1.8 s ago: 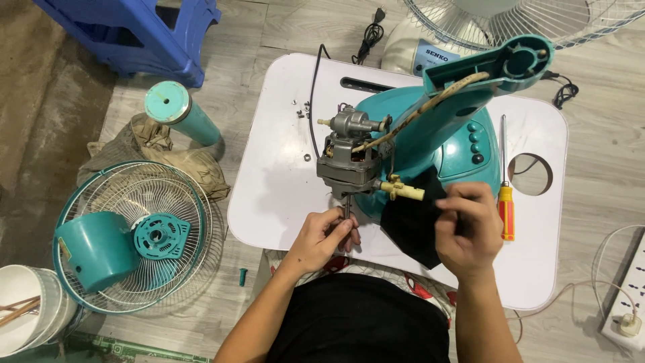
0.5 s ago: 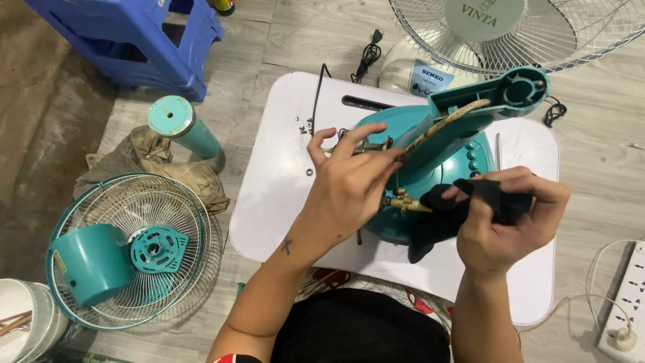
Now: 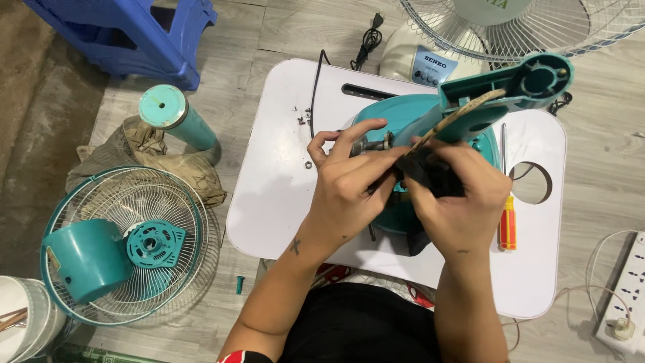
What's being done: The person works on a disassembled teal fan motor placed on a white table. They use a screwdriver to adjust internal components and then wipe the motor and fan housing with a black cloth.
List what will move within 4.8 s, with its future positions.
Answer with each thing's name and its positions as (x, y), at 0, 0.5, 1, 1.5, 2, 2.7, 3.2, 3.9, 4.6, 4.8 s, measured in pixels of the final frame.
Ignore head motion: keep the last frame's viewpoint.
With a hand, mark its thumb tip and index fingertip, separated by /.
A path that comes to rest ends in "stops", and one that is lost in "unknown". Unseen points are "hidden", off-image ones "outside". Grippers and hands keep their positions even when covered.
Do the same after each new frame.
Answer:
black cloth: (428, 182) (420, 183) (419, 180) (418, 171) (415, 168) (402, 220) (416, 213) (441, 199) (438, 202) (449, 200)
left hand: (395, 171)/(411, 152) (388, 162)/(404, 152) (391, 162)/(400, 154) (387, 158)/(398, 155) (389, 162)/(399, 155) (392, 167)/(398, 143) (381, 179)/(387, 179) (431, 166)/(424, 117) (435, 223)/(446, 202) (442, 222)/(456, 203)
right hand: (411, 178)/(426, 152) (406, 178)/(416, 153) (404, 161)/(413, 149) (401, 159)/(414, 151) (401, 150)/(409, 153) (448, 149)/(412, 154) (412, 190)/(408, 183) (527, 176)/(521, 167) (426, 237)/(457, 209) (444, 234)/(452, 207)

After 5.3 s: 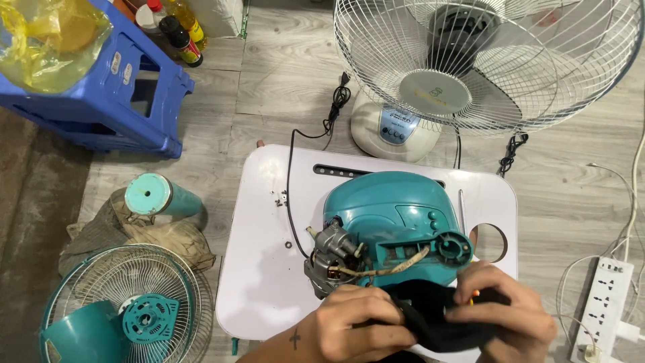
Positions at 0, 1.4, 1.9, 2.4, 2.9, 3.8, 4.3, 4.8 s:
black cloth: (438, 315) (434, 310) (493, 330) (464, 318) (452, 224) (459, 233) (437, 234) (437, 239)
left hand: (412, 335)/(411, 332) outside/(490, 339) (432, 327)/(444, 316) (402, 299)/(398, 279) (416, 279)/(420, 229) (415, 278)/(419, 234) (402, 280)/(417, 234) (405, 276)/(416, 232)
right hand: (464, 333)/(449, 322) (461, 329)/(463, 318) outside/(554, 355) (493, 284)/(523, 285) (454, 265)/(449, 247) (446, 272)/(442, 247) (412, 280)/(404, 254) (418, 275)/(409, 252)

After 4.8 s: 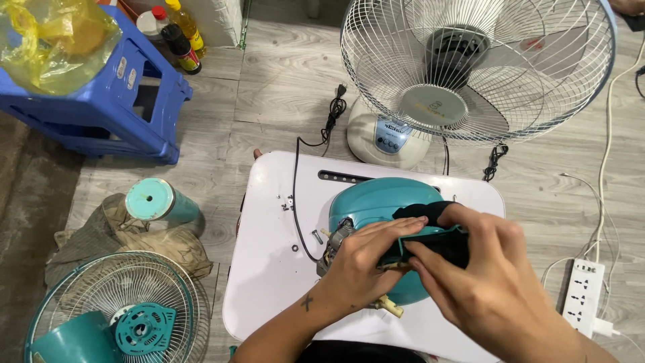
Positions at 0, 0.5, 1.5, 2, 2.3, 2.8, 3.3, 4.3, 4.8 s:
black cloth: (439, 232) (461, 235) (478, 237) (487, 290) (480, 310) (454, 310) (451, 308) (439, 287) (458, 305)
red and yellow screwdriver: (505, 272) (505, 272) (505, 272) (505, 272) (505, 272) (505, 272) (505, 272) (512, 354) outside
left hand: (407, 268)/(420, 226) (409, 265)/(422, 222) (416, 268)/(422, 218) (466, 328)/(485, 315) (460, 357)/(463, 353) (446, 332)/(469, 333) (431, 326)/(447, 314) (461, 332)/(464, 324) (423, 319)/(452, 302)
right hand: (421, 266)/(413, 245) (447, 254)/(452, 230) (491, 268)/(477, 246) (473, 310)/(500, 295) (470, 334)/(479, 333) (469, 337)/(481, 330) (465, 249)/(471, 232) (445, 329)/(445, 308) (459, 340)/(447, 312)

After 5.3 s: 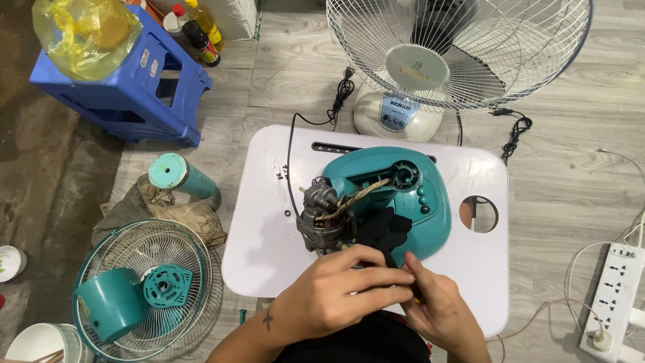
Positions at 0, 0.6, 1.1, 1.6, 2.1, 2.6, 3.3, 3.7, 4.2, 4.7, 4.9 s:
black cloth: (383, 236) (374, 235) (386, 246) (390, 271) (382, 270) (380, 265) (379, 269) (373, 260) (430, 177) (418, 160) (406, 217)
red and yellow screwdriver: (415, 296) (405, 289) (413, 339) outside outside hidden hidden hidden hidden hidden hidden
left hand: (391, 301)/(405, 291) (339, 250)/(346, 231) (363, 253)/(378, 233) (381, 282)/(398, 274) (388, 308)/(390, 269) (382, 287)/(388, 281) (376, 281)/(383, 287) (374, 277)/(364, 288) (375, 215)/(363, 160) (380, 203)/(376, 162) (377, 201)/(375, 155)
right hand: (402, 297)/(405, 249) (402, 294)/(398, 256) (401, 309)/(397, 251) (402, 315)/(386, 273) (402, 305)/(398, 275) (398, 299)/(399, 253) (386, 286)/(380, 254) (397, 277)/(369, 236) (455, 189)/(407, 152) (437, 167)/(396, 145) (431, 177)/(413, 148)

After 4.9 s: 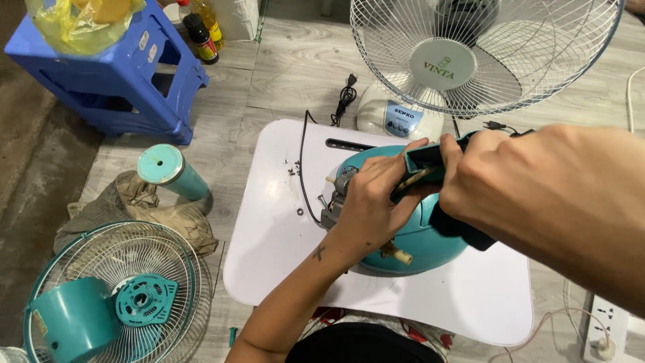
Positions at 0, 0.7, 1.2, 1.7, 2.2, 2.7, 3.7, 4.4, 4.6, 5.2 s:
black cloth: (459, 207) (431, 171) (451, 220) (454, 211) (466, 241) (440, 232) (444, 224) (441, 205) (455, 198) (451, 241)
red and yellow screwdriver: hidden outside outside outside outside (643, 119) (637, 136) outside outside (623, 207)
left hand: (418, 194)/(425, 142) (408, 197)/(421, 147) (419, 189)/(419, 139) (417, 190)/(418, 138) (421, 191)/(417, 138) (416, 187)/(415, 148) (409, 187)/(412, 140) (410, 188)/(414, 160) (405, 196)/(416, 144) (422, 223)/(410, 178)
right hand: (491, 163)/(468, 134) (509, 182)/(515, 192) (507, 176)/(494, 182) (501, 196)/(513, 195) (484, 172)/(494, 174) (457, 175)/(464, 168) (453, 174)/(466, 163) (474, 178)/(489, 176) (498, 171)/(504, 168) (480, 253)/(465, 238)

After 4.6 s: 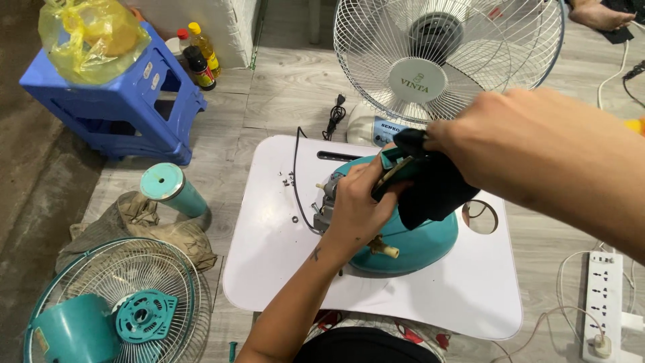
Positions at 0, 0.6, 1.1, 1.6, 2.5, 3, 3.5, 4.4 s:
black cloth: (431, 188) (432, 227) (446, 226) (427, 213) (471, 229) (427, 196) (417, 186) (411, 204)
red and yellow screwdriver: (630, 127) (570, 184) (534, 219) (531, 231) (632, 217) (601, 207) (573, 171) (559, 156)
teal fan base with motor: (395, 213) (398, 206) (398, 206) (398, 206) (388, 211) (367, 191) stops
left hand: (390, 192)/(396, 144) (404, 211)/(390, 170) (436, 244)/(437, 232) (429, 234)/(425, 215) (410, 199)/(417, 152) (399, 176)/(385, 135) (392, 187)/(382, 133) (395, 185)/(380, 135)
right hand: (465, 161)/(470, 158) (458, 237)/(444, 223) (459, 246)/(439, 222) (455, 265)/(420, 228) (499, 220)/(474, 178) (463, 198)/(444, 144) (444, 173)/(459, 150) (431, 177)/(439, 161)

